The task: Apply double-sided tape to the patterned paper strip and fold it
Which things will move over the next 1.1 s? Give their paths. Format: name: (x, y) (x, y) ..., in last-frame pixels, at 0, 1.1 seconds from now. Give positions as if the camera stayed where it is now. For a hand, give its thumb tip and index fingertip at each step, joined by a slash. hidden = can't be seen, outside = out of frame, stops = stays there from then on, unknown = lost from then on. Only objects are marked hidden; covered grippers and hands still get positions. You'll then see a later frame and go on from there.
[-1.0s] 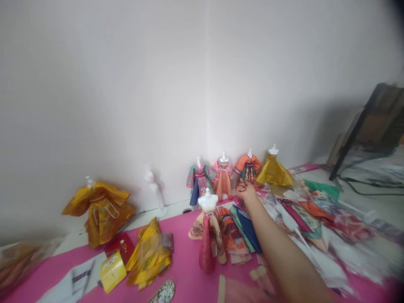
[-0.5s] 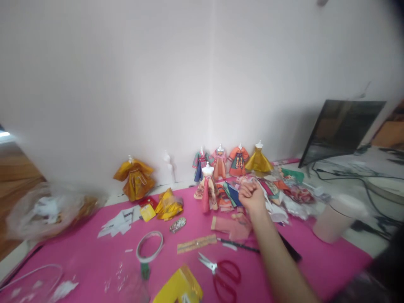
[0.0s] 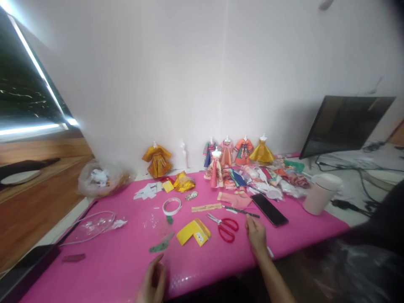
right hand: (247, 215)/(245, 216) (245, 223)/(245, 230)

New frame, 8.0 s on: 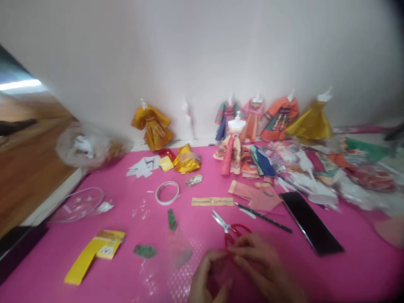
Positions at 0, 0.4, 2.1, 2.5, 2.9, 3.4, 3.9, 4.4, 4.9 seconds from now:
red and cream patterned doll skirt: (369, 177) (369, 177) (369, 177) (358, 143) (312, 191) (230, 275) (213, 271) (216, 269) (219, 265)
narrow maroon patterned strip: (222, 259) (215, 259) hidden hidden (202, 224) (202, 224) hidden hidden hidden
left hand: (233, 275)/(226, 259) (225, 266)/(224, 258) unknown
right hand: (235, 257)/(224, 255) (218, 255)/(217, 261) (314, 156)/(320, 154) (358, 140)/(365, 139) unknown

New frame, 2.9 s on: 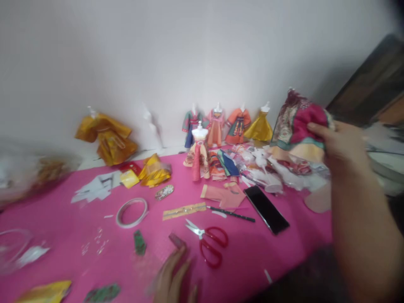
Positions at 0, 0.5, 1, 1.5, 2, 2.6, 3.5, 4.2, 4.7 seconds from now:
red and cream patterned doll skirt: (264, 185) (205, 287) (189, 290) (192, 286) (196, 281) (201, 280) (205, 280) (203, 285) (202, 285)
green patterned paper piece: (103, 294) (103, 294) (103, 294) (103, 294) (103, 294) (103, 294) (103, 294) (103, 294) (113, 300)
green patterned paper piece: (140, 242) (140, 242) (140, 242) (140, 242) (140, 242) (140, 242) (140, 242) (139, 252) (93, 294)

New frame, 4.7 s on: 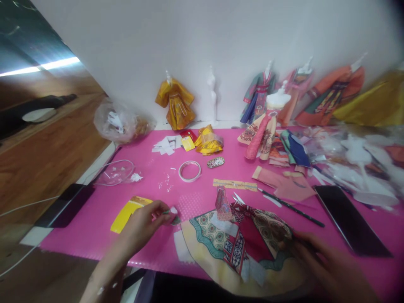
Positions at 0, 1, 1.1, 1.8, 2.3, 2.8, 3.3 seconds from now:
wide pink patterned paper strip: (222, 204) (222, 204) (223, 198) (206, 195) (198, 192) stops
left hand: (168, 213)/(167, 215) (235, 222)/(238, 220) (220, 202)/(219, 204) (204, 189)/(203, 192) (187, 215)/(185, 214) (195, 233)/(189, 231) (220, 249)/(219, 256)
right hand: (291, 245)/(287, 238) (295, 242)/(287, 236) (293, 241)/(286, 235) (293, 240)/(285, 232) (266, 258)/(257, 251) (291, 244)/(291, 235) (278, 248)/(274, 251)

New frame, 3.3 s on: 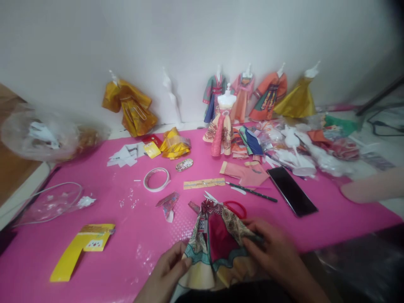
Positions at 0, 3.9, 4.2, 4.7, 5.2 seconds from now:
red and cream patterned doll skirt: (218, 244) (300, 138) stops
wide pink patterned paper strip: (167, 202) (167, 202) (167, 202) (173, 205) (188, 234)
small white-backed pointed strip: (170, 215) (170, 215) (170, 215) (178, 226) (187, 238)
left hand: (193, 255)/(194, 263) (158, 245)/(158, 242) (153, 226)/(156, 230) (174, 208)/(173, 211) (191, 234)/(190, 241)
right hand: (245, 235)/(243, 239) (324, 98)/(319, 94) (254, 179)/(245, 180) (221, 228)/(213, 228) (194, 222)/(200, 236)

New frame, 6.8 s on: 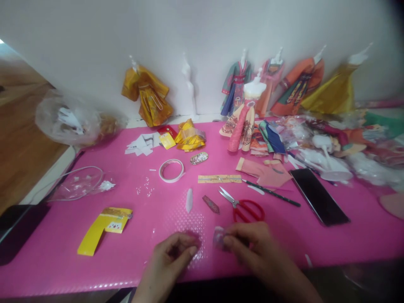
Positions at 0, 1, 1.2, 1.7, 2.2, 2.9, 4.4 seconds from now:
red-handled scissors: (241, 207) (241, 207) (241, 207) (242, 208) (279, 217) (290, 220) (290, 220)
narrow maroon patterned strip: (210, 204) (209, 201) (220, 204) (224, 214) (228, 211) (228, 214) (228, 214)
wide pink patterned paper strip: (219, 237) (210, 230) (209, 224) (213, 211) stops
left hand: (198, 248)/(197, 246) (207, 240)/(215, 223) (206, 233)/(214, 216) (218, 234)/(226, 216) (227, 247)/(238, 225) (197, 220)/(198, 206) (193, 201)/(191, 207)
right hand: (222, 240)/(228, 257) (212, 196)/(215, 204) (220, 199)/(224, 212) (245, 214)/(242, 207) (286, 228)/(277, 214) (249, 199)/(244, 195) (236, 227)/(230, 226)

